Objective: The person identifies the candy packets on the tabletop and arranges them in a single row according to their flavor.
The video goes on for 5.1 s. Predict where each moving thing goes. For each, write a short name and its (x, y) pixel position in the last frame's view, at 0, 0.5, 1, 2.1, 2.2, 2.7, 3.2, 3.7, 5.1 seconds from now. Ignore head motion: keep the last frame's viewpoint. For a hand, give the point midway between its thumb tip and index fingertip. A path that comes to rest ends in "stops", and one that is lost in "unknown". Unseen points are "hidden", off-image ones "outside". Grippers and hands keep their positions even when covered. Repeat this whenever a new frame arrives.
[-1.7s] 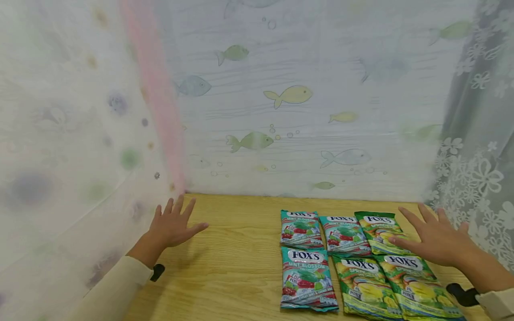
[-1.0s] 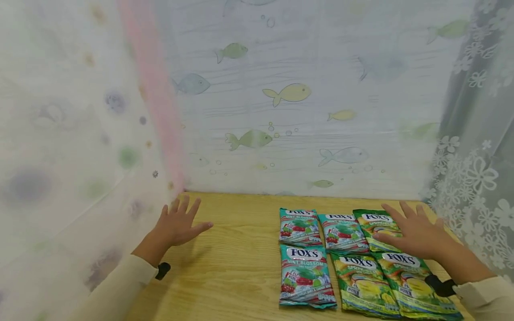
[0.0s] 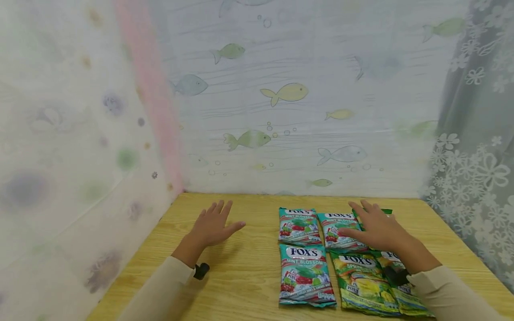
teal Fox's Mint Blossom candy packet: (300, 227) (300, 227) (300, 227) (300, 227) (300, 227) (298, 226) (298, 226) (296, 222) (282, 211)
left hand: (235, 212) (247, 214) (260, 215) (277, 218) (277, 219) (281, 224) (282, 226) (281, 223) (266, 213)
right hand: (342, 217) (333, 214) (321, 212) (312, 219) (311, 220) (308, 224) (307, 225) (308, 224) (292, 213)

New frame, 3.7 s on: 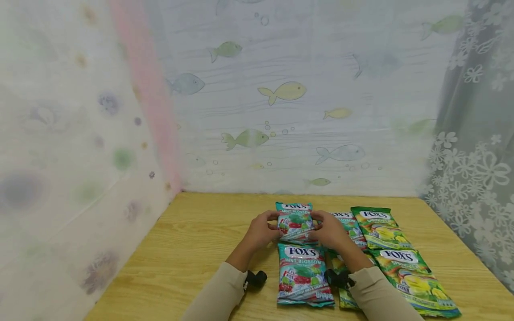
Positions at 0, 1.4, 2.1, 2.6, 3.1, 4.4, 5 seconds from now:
teal Fox's Mint Blossom candy packet: (295, 222) (280, 211) (258, 210) (241, 211) (231, 217) (212, 223) (205, 223)
left hand: (280, 223) (265, 213) (242, 211) (226, 210) (214, 215) (195, 224) (186, 224)
right hand: (306, 223) (291, 213) (268, 212) (254, 212) (240, 218) (220, 227) (210, 230)

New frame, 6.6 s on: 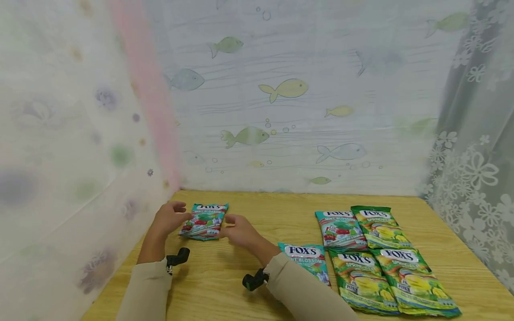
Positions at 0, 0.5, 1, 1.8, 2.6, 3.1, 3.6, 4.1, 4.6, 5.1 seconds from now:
left hand: (188, 210) (199, 201) (218, 200) (242, 204) (277, 203) (299, 209) (311, 217) (320, 223) stops
right hand: (219, 224) (236, 217) (259, 216) (290, 210) (321, 201) (331, 203) (344, 210) (346, 212) (345, 213) (341, 214)

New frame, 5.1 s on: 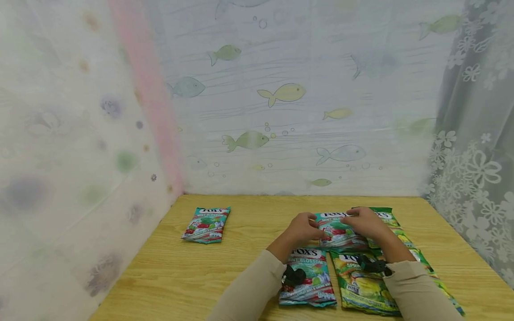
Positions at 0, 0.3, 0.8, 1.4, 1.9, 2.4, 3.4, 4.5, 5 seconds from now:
teal Fox's Mint Blossom candy packet: (340, 231) (338, 231) (336, 230) (335, 228) (331, 224) (321, 222) (301, 219) (276, 218) (265, 219)
left hand: (320, 226) (317, 226) (320, 234) (320, 226) (314, 220) (305, 218) (286, 214) (260, 209) (250, 209)
right hand: (341, 215) (341, 214) (340, 215) (341, 213) (339, 215) (330, 216) (312, 212) (291, 210) (280, 212)

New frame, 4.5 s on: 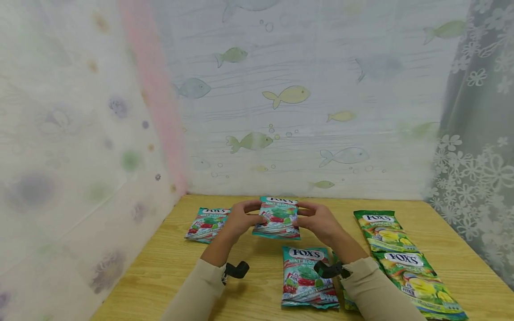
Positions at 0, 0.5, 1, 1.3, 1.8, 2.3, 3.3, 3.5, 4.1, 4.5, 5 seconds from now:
teal Fox's Mint Blossom candy packet: (278, 218) (267, 219) (256, 220) (250, 222) (246, 224) stops
left hand: (262, 209) (253, 209) (241, 209) (237, 211) (232, 214) (231, 215) (230, 220) stops
right hand: (293, 211) (282, 213) (270, 214) (264, 216) (259, 218) (258, 218) (255, 223) stops

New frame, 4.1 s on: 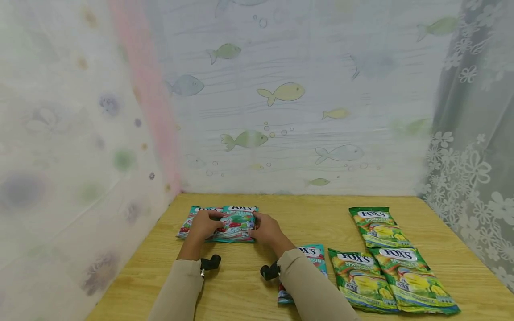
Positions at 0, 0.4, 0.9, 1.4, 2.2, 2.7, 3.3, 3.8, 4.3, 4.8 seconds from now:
teal Fox's Mint Blossom candy packet: (313, 259) (313, 259) (313, 259) (313, 259) (313, 259) (313, 259) (313, 259) (313, 259) (313, 259) (305, 274)
left hand: (222, 219) (221, 219) (223, 221) (224, 221) (227, 217) (243, 216) (263, 226) (274, 232) (278, 244) (282, 253)
right hand: (248, 221) (248, 221) (248, 222) (248, 221) (255, 217) (264, 219) (288, 227) (305, 234) (317, 242) (314, 251)

